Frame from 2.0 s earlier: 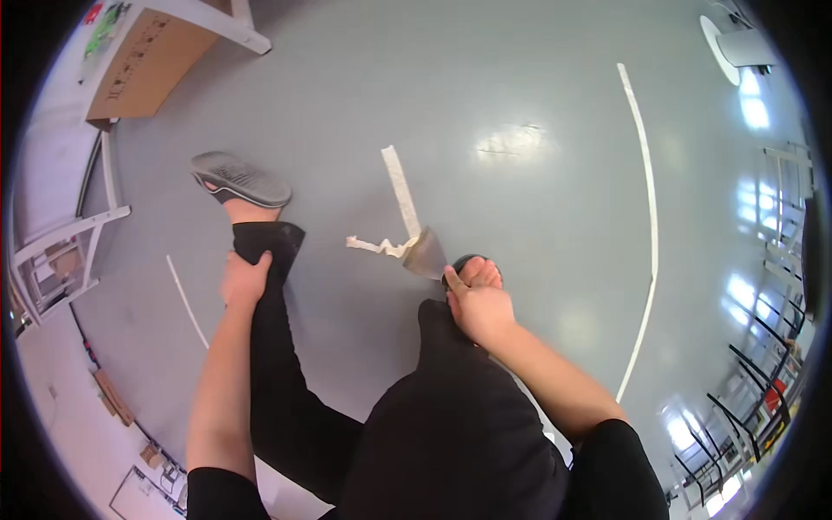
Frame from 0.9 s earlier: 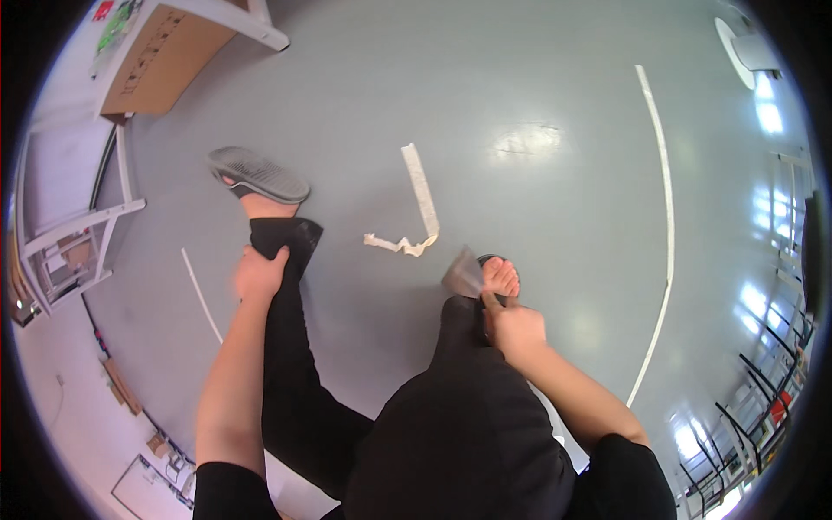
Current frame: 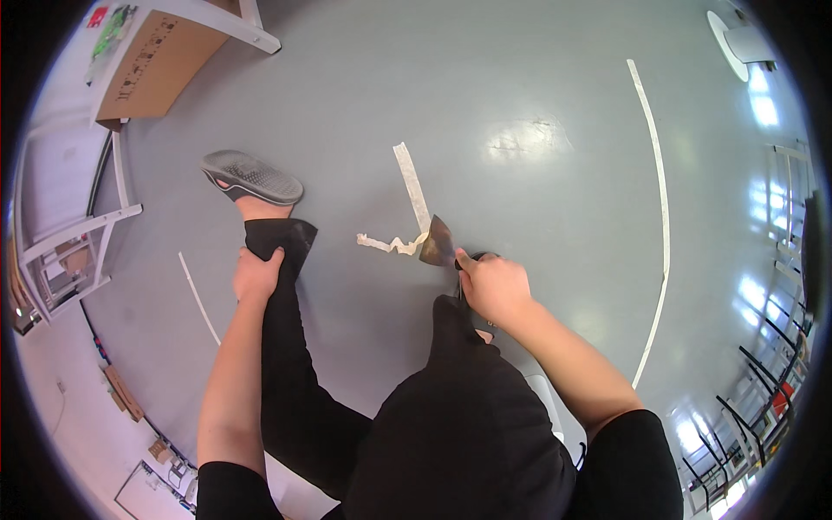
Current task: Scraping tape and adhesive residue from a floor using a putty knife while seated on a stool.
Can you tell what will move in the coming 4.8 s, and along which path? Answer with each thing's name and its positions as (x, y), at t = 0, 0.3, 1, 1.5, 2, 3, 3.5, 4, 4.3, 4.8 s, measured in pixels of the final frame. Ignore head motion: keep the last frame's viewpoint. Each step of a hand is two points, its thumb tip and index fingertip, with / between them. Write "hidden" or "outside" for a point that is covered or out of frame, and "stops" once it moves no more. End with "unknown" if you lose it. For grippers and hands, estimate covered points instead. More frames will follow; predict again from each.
putty knife with black and yellow handle: (445, 250) (445, 249) (444, 255) (446, 256) (445, 255) (469, 268) (443, 245) (449, 245) (451, 253) (446, 246)
right hand: (468, 274)/(462, 253) (463, 276)/(459, 254) (465, 283)/(462, 260) (464, 284)/(463, 260) (463, 283)/(462, 258) (483, 305)/(477, 284) (459, 288)/(453, 262) (468, 280)/(460, 259) stops

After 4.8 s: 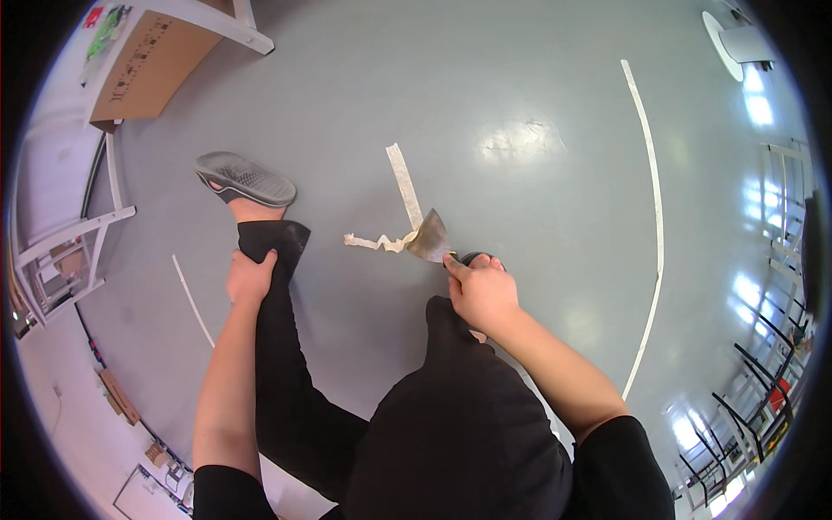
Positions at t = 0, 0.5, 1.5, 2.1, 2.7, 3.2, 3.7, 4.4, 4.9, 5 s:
putty knife with black and yellow handle: (438, 246) (440, 247) (445, 258) (456, 270) (459, 266) (435, 245) (451, 267) (456, 271) (440, 257) (454, 268)
right hand: (459, 283)/(451, 262) (461, 284)/(453, 263) (462, 294)/(454, 274) (471, 309)/(464, 287) (471, 300)/(466, 283) (451, 281)/(442, 261) (465, 301)/(459, 281) (472, 304)/(464, 286) (459, 290)/(452, 271) (468, 299)/(460, 281)

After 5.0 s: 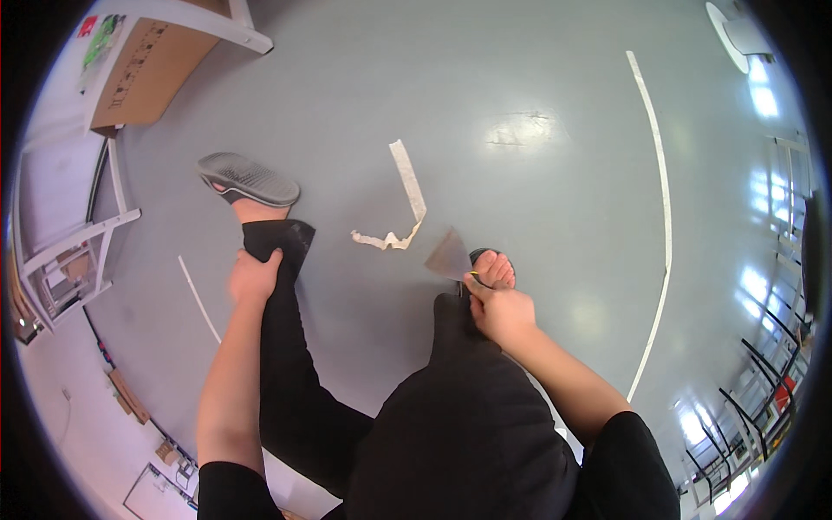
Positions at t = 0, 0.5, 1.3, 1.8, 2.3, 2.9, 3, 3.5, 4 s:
putty knife with black and yellow handle: (459, 264) (454, 267) (454, 253) (459, 257) (460, 259) (449, 252) (433, 239) (439, 235) (438, 233)
right hand: (474, 296)/(466, 278) (471, 300)/(462, 279) (485, 296)/(468, 268) (486, 299)/(469, 272) (487, 308)/(472, 278) (475, 292)/(459, 262) (462, 281)/(445, 254) (466, 276)/(452, 254) (464, 273)/(448, 248)

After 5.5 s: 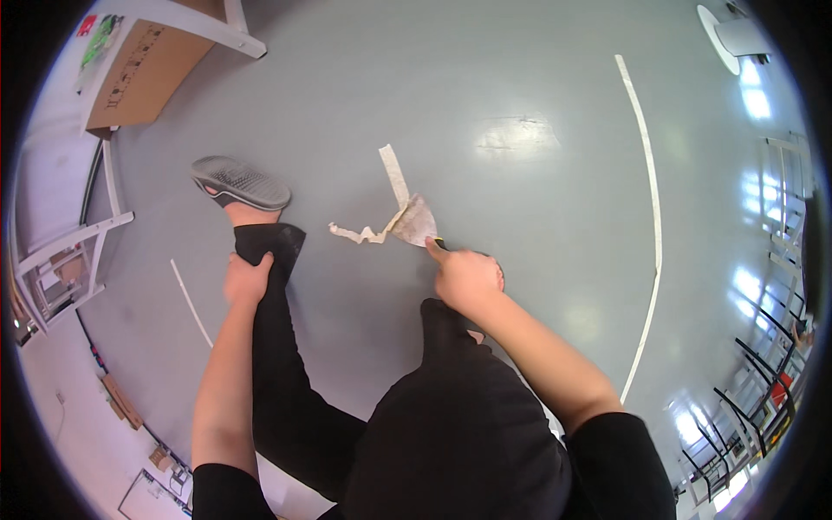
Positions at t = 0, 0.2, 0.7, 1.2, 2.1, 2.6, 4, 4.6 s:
putty knife with black and yellow handle: (424, 230) (427, 238) (427, 238) (427, 237) (424, 230) (414, 219) (415, 212) (463, 239)
left hand: (269, 255)/(237, 260) (268, 258)/(236, 262) (269, 256)/(237, 262) (268, 257)/(236, 262) (268, 255)/(235, 260) (269, 256)/(236, 260) (267, 256)/(235, 260) (275, 286)/(245, 268)
right hand: (448, 271)/(432, 241) (449, 283)/(435, 254) (448, 285)/(432, 251) (441, 281)/(431, 250) (460, 283)/(452, 246) (439, 252)/(434, 209) (437, 253)/(425, 216) (485, 276)/(497, 243)

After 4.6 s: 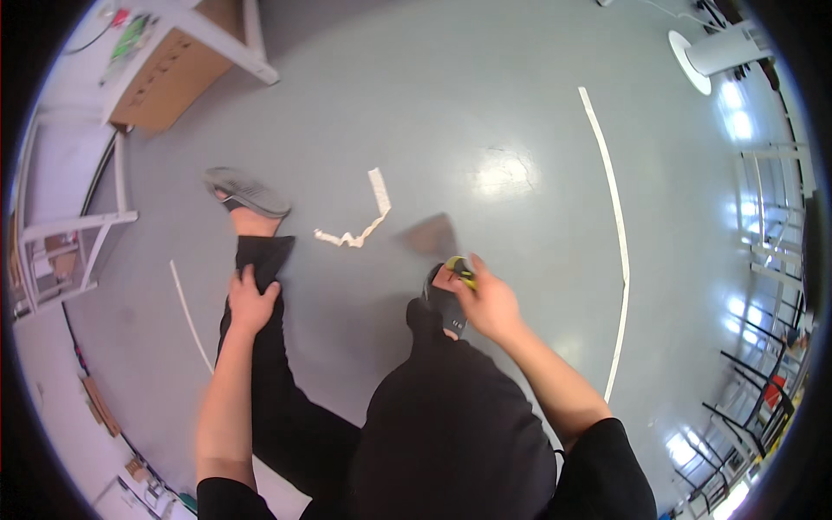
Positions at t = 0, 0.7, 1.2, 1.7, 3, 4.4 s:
putty knife with black and yellow handle: (442, 248) (512, 360) (511, 396) (550, 365) (614, 303) (416, 241)
white box-shaped device used as a stool: (551, 439) (444, 428) (450, 421) (431, 373) (425, 358) (425, 358)
left hand: (272, 285)/(246, 267) (277, 435)/(261, 422) (383, 426)/(353, 411) (334, 505)/(333, 486) (359, 504)/(364, 476) (416, 263)/(424, 267)
right hand: (461, 281)/(473, 253) (515, 387)/(522, 371) (514, 401)/(530, 381) (542, 370)/(546, 378) (609, 347)/(614, 330) (423, 257)/(421, 278)

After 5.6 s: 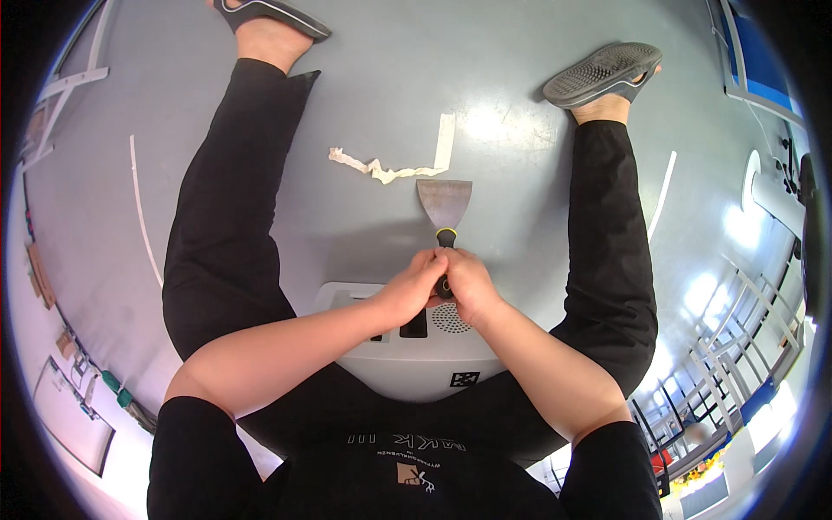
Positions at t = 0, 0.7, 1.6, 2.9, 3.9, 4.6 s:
putty knife with black and yellow handle: (446, 221) (453, 203) (463, 224) (455, 207) (527, 122) (507, 124)
left hand: (446, 258)/(441, 256) (150, 359)/(142, 301) (332, 231)/(329, 203) (319, 225)/(333, 197) stops
right hand: (440, 245)/(432, 258) (445, 253)/(459, 199) (472, 275)/(475, 227) (459, 258)/(472, 211) (583, 110)/(579, 108) (561, 110)/(562, 109)

